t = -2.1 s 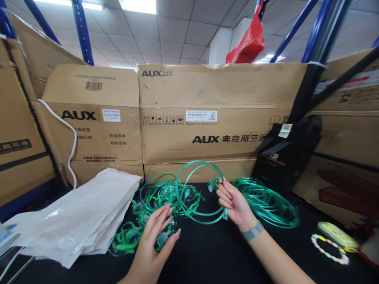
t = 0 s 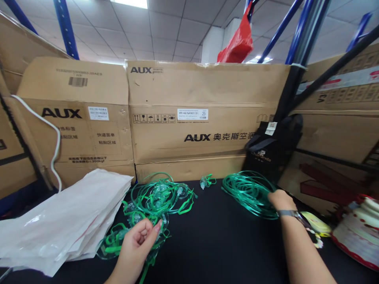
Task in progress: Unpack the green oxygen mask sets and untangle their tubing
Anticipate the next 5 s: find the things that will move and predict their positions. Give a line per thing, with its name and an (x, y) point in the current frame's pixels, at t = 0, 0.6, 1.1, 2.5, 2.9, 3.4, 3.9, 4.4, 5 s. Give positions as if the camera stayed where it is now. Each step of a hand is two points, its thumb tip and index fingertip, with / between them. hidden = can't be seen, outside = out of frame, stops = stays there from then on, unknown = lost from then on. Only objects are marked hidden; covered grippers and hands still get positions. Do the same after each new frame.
green oxygen tubing coil: (155, 194) (155, 194) (167, 196) (172, 197) (173, 198) (174, 202) stops
clear oxygen mask with green strap: (182, 191) (182, 191) (195, 187) (192, 185) (195, 182) (190, 192) stops
left hand: (159, 223)/(147, 241) (161, 221)/(149, 236) (166, 228)/(155, 241) (165, 231)/(152, 244) (166, 229)/(157, 240) (165, 229)/(155, 242) (163, 230)/(151, 247) (165, 231)/(155, 245) (166, 228)/(158, 239)
right hand: (271, 191)/(270, 193) (179, 211)/(173, 200) (189, 197)/(192, 202) (193, 195)/(195, 197) (197, 186)/(194, 191) (190, 196)/(192, 206) (188, 200)/(194, 212) (191, 202)/(196, 211) (193, 201)/(201, 208)

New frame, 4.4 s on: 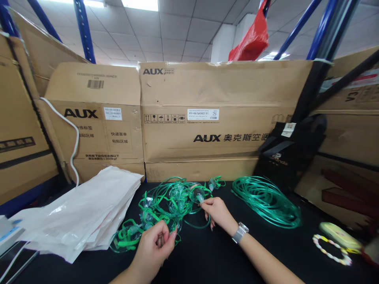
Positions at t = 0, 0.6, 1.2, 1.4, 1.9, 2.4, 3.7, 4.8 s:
green oxygen tubing coil: (185, 204) (186, 204) (186, 205) (186, 204) (185, 201) (179, 201) (181, 199) (204, 186)
left hand: (174, 230)/(164, 244) (175, 228)/(168, 238) (173, 228)/(162, 244) (172, 230)/(160, 247) (176, 232)/(169, 244) (177, 235)/(163, 245) (176, 235)/(180, 229) (179, 229)/(175, 212)
right hand: (200, 204)/(204, 213) (202, 203)/(210, 211) (197, 197)/(201, 208) (200, 194)/(203, 206) (204, 193)/(202, 189) (192, 223)/(192, 211) (195, 215)/(196, 217) (228, 176)/(231, 189)

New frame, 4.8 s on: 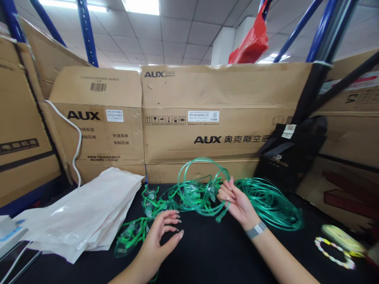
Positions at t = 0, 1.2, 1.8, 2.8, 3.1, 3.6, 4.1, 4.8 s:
green oxygen tubing coil: (204, 188) (186, 214) (170, 208) (175, 208) (175, 201) (167, 200) (171, 204) (190, 237)
left hand: (179, 231)/(176, 213) (166, 212)/(167, 210) (152, 205)/(150, 199) (174, 221)/(180, 225) (171, 217)/(177, 213) (170, 215)/(176, 210) (180, 225)/(182, 226) (179, 231)/(177, 238)
right hand: (229, 177)/(232, 191) (212, 189)/(213, 200) (192, 210)/(192, 216) (197, 202)/(196, 205) (205, 193)/(201, 196) (197, 206)/(190, 204) (194, 208)/(189, 212) (196, 206)/(193, 202)

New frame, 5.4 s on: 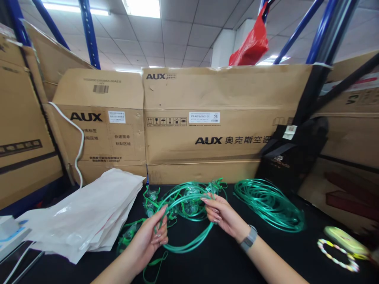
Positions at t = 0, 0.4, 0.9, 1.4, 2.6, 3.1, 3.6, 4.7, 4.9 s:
green oxygen tubing coil: (185, 219) (184, 217) (181, 219) (180, 225) (181, 236) (181, 233) (194, 220) (270, 202) hidden
left hand: (166, 207)/(166, 223) (161, 203)/(158, 224) (159, 201)/(154, 224) (161, 202)/(158, 225) (167, 207)/(162, 229) (166, 208)/(163, 225) (169, 211)/(175, 217) (175, 219)/(179, 227) (175, 218)/(179, 226)
right hand: (204, 199)/(208, 200) (205, 195)/(204, 200) (205, 194)/(202, 201) (204, 197)/(195, 198) (197, 205)/(189, 198) (197, 208)/(192, 200) (209, 194)/(204, 188) (233, 184)/(229, 181) (200, 207)/(196, 204)

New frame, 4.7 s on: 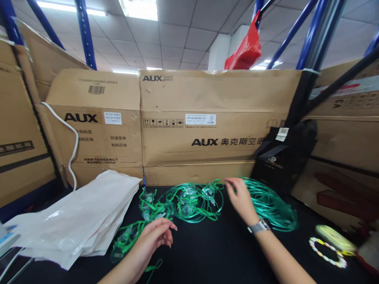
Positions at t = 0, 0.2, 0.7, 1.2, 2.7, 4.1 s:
green oxygen tubing coil: (192, 203) (192, 203) (192, 203) (193, 203) (184, 202) (183, 211)
clear oxygen mask with green strap: (187, 209) (187, 209) (187, 209) (187, 209) (187, 200) (189, 206)
left hand: (171, 220)/(175, 228) (171, 220)/(175, 227) (172, 221)/(175, 229) (172, 221)/(176, 230) (172, 221)/(175, 228) (176, 228)/(182, 219)
right hand: (228, 185)/(224, 182) (196, 208)/(192, 205) (222, 195)/(217, 189) (217, 189)/(217, 190) (196, 204)/(199, 208) (191, 240)/(189, 243)

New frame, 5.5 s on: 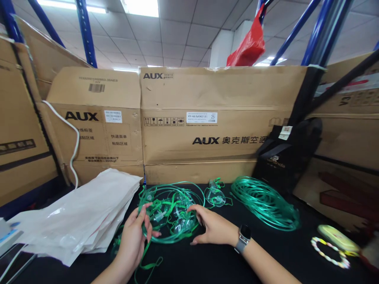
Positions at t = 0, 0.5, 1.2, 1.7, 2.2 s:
green oxygen tubing coil: (173, 212) (172, 214) (178, 223) (175, 222) (179, 223)
clear oxygen mask with green strap: (182, 222) (184, 223) (183, 226) (176, 229) (191, 226)
left hand: (151, 205)/(151, 204) (153, 207)/(160, 217) (167, 218)/(159, 228) (161, 212)/(147, 229) (162, 212)/(154, 226)
right hand: (194, 244)/(188, 212) (194, 222)/(197, 218) (207, 194)/(206, 189) (204, 196)/(209, 206) (226, 179)/(223, 188)

